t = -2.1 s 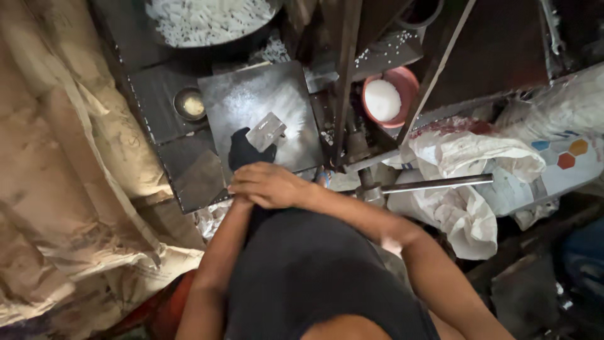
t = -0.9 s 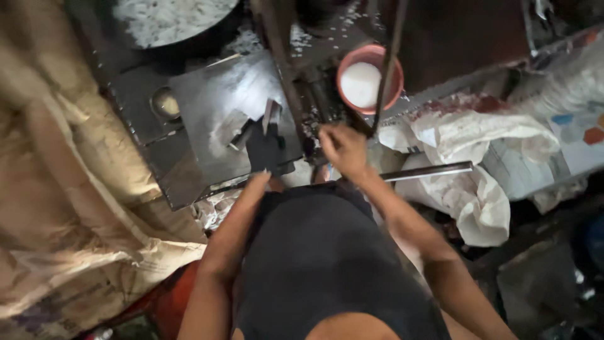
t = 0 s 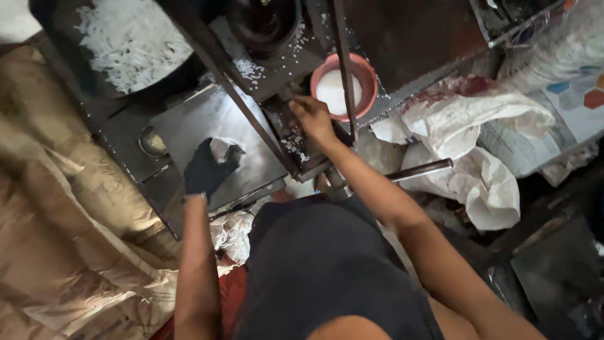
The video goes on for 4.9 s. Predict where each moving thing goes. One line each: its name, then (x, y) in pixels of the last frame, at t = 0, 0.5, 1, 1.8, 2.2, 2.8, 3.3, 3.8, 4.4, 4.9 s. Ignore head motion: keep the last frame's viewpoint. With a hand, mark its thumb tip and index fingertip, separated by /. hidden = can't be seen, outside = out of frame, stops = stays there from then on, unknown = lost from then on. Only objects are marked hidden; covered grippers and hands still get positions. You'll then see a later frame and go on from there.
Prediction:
steel mold block with guide pins: (223, 149) (216, 158) (218, 160) (215, 164) (215, 164) (218, 170) (234, 165) (247, 155) (212, 165) (209, 162)
left hand: (236, 158)/(213, 139) (226, 166)/(203, 158) (229, 168)/(207, 159) (230, 171)/(202, 163) (229, 171)/(201, 162) (233, 187)/(200, 148) (224, 153)/(232, 146) (255, 165)/(242, 139) (203, 161)/(189, 144) (187, 146)/(186, 143)
right hand: (293, 103)/(293, 99) (276, 89)/(277, 89) (301, 81)/(294, 86) (294, 94)/(296, 92) (297, 87)/(295, 90) (316, 129)/(324, 133) (310, 131)/(320, 141) (310, 132)/(318, 138) (275, 175)/(277, 178) (227, 160)/(229, 165)

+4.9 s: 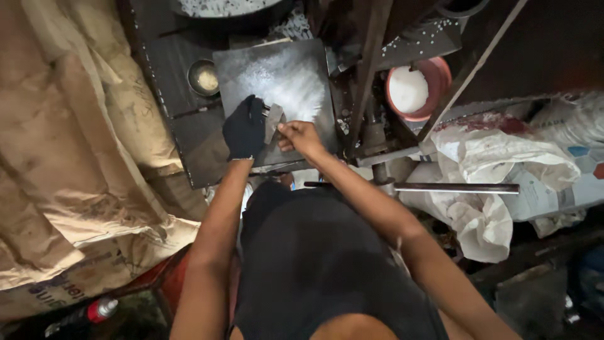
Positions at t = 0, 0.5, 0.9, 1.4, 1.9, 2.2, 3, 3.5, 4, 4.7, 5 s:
steel mold block with guide pins: (271, 121) (265, 119) (263, 123) (257, 129) (266, 124) (266, 124) (266, 124) (268, 118) (277, 117) (307, 79) (329, 55)
narrow steel mold plate: hidden hidden hidden hidden hidden hidden (300, 130) (276, 124) (283, 122) (312, 87) (333, 63)
white molded plastic piece: (281, 121) (298, 137) hidden hidden hidden hidden hidden hidden hidden hidden hidden
left hand: (258, 97)/(254, 94) (241, 106)/(245, 102) (272, 152)/(241, 125) (267, 136)/(249, 129) (313, 140)/(306, 129) (337, 79)/(330, 70) (276, 155)/(262, 143) (264, 128)/(267, 108) (264, 105)/(260, 114) (309, 100)/(291, 72) (338, 73)/(310, 47)
right hand: (280, 125)/(279, 130) (306, 140)/(301, 147) (284, 35)/(276, 27) (263, 115)/(257, 111) (370, 127)/(373, 135) (389, 122)/(393, 124) (294, 141)/(312, 108) (275, 127)/(286, 110) (397, 125)/(397, 119) (392, 124)/(394, 119) (392, 123)/(394, 117)

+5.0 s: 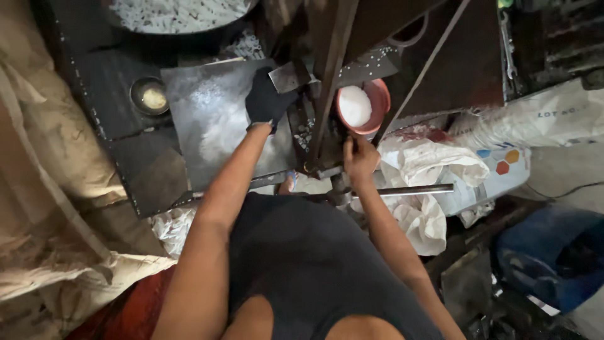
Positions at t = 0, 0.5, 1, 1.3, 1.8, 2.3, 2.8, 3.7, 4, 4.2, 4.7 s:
steel mold block with guide pins: (288, 76) (294, 79) (282, 81) (274, 83) stops
steel T-bar screw handle: (341, 196) (341, 196) (341, 196) (330, 198) (322, 203) (328, 202) (344, 202) (358, 197) stops
left hand: (298, 93)/(270, 69) (304, 90)/(295, 75) (276, 104)/(278, 106) (242, 154)/(245, 151) (276, 220)/(275, 211) (259, 240)/(255, 232) (301, 190)/(297, 181) (321, 128)/(323, 131) (319, 130)/(321, 134) stops
right hand: (351, 139)/(352, 134) (345, 140)/(345, 137) (352, 149)/(353, 148) (366, 187)/(372, 176) (361, 185)/(347, 182) (423, 159)/(404, 160) (429, 149)/(409, 158) outside outside outside outside

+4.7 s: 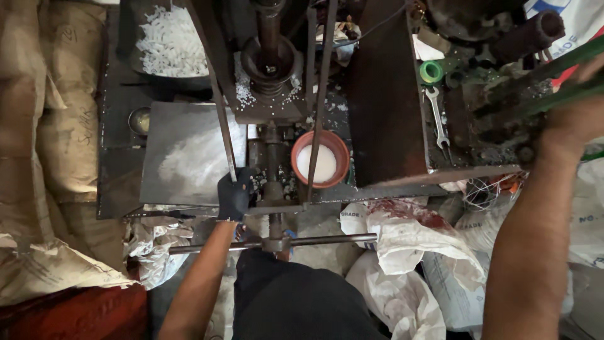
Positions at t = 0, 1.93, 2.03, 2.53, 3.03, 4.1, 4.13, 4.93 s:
steel mold block with guide pins: (252, 131) (252, 131) (252, 131) (252, 131) (252, 131) (252, 131) (252, 131) (232, 138)
steel T-bar screw handle: (276, 244) (275, 244) (275, 241) (278, 246) (275, 246) (291, 248) stops
green metal lever: (557, 98) (539, 83) (539, 83) hidden hidden hidden hidden hidden
left hand: (248, 170)/(253, 176) (207, 255)/(201, 249) (208, 255)/(200, 249) (203, 255)/(199, 250) (217, 242)/(214, 239) (173, 196)/(150, 180) (175, 195)/(152, 177) (252, 144)/(245, 126)

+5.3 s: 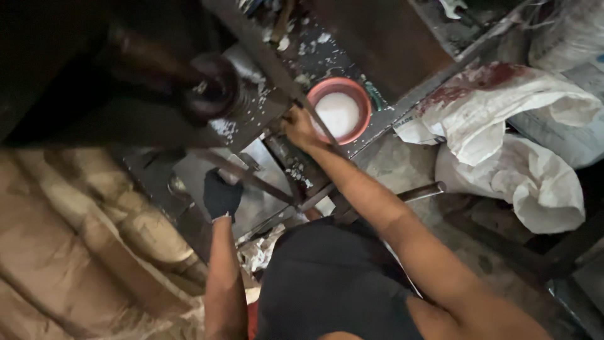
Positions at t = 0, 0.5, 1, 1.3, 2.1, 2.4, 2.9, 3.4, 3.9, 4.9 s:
steel mold block with guide pins: (233, 170) (222, 195) (219, 204) (214, 207) (211, 211) (211, 211) (211, 211) (214, 203) (226, 207) (229, 217)
narrow steel mold plate: hidden (229, 199) (225, 208) (220, 211) (239, 217) (242, 205) hidden hidden hidden hidden
left hand: (242, 177)/(221, 170) (232, 206)/(206, 199) (229, 209)/(201, 206) (225, 213)/(199, 213) (240, 257)/(230, 243) (248, 212)/(239, 203) (252, 150)/(249, 145) (224, 210)/(208, 185) (217, 204)/(217, 189) (235, 234)/(215, 199)
right hand: (280, 122)/(277, 111) (276, 120)/(277, 109) (324, 100)/(322, 105) (290, 154)/(292, 154) (238, 235)/(238, 196) (258, 229)/(257, 217) (292, 181)/(294, 176) (290, 180)/(295, 176) (289, 183)/(294, 180) (289, 198)/(290, 191)

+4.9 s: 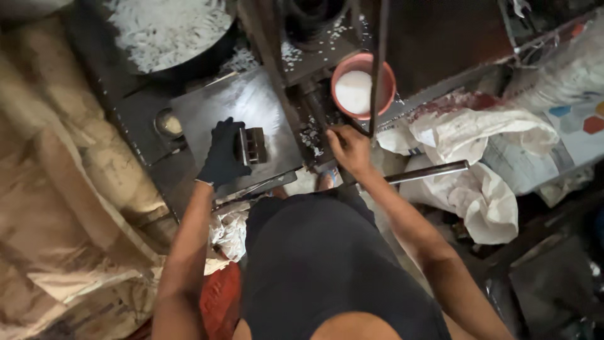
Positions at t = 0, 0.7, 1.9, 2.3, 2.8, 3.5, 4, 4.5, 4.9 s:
steel mold block with guide pins: (251, 146) (233, 140) (222, 146) (218, 144) (228, 145) (228, 145) (226, 139) (245, 114) (268, 72)
narrow steel mold plate: hidden hidden hidden hidden hidden (255, 146) (239, 142) (255, 117) (277, 78)
left hand: (251, 167)/(242, 123) (214, 125)/(218, 125) (240, 155)/(203, 141) (233, 153)/(218, 151) (286, 101)/(277, 82) (255, 167)/(245, 156) (232, 155)/(212, 140) (254, 134)/(233, 111) (280, 89)/(255, 68)
right hand: (328, 133)/(329, 127) (244, 144)/(245, 149) (235, 132)/(208, 121) (232, 143)/(219, 135) (332, 126)/(338, 128) (274, 165)/(275, 146) (243, 151)/(256, 131) (334, 128)/(336, 122) (335, 121)/(338, 116)

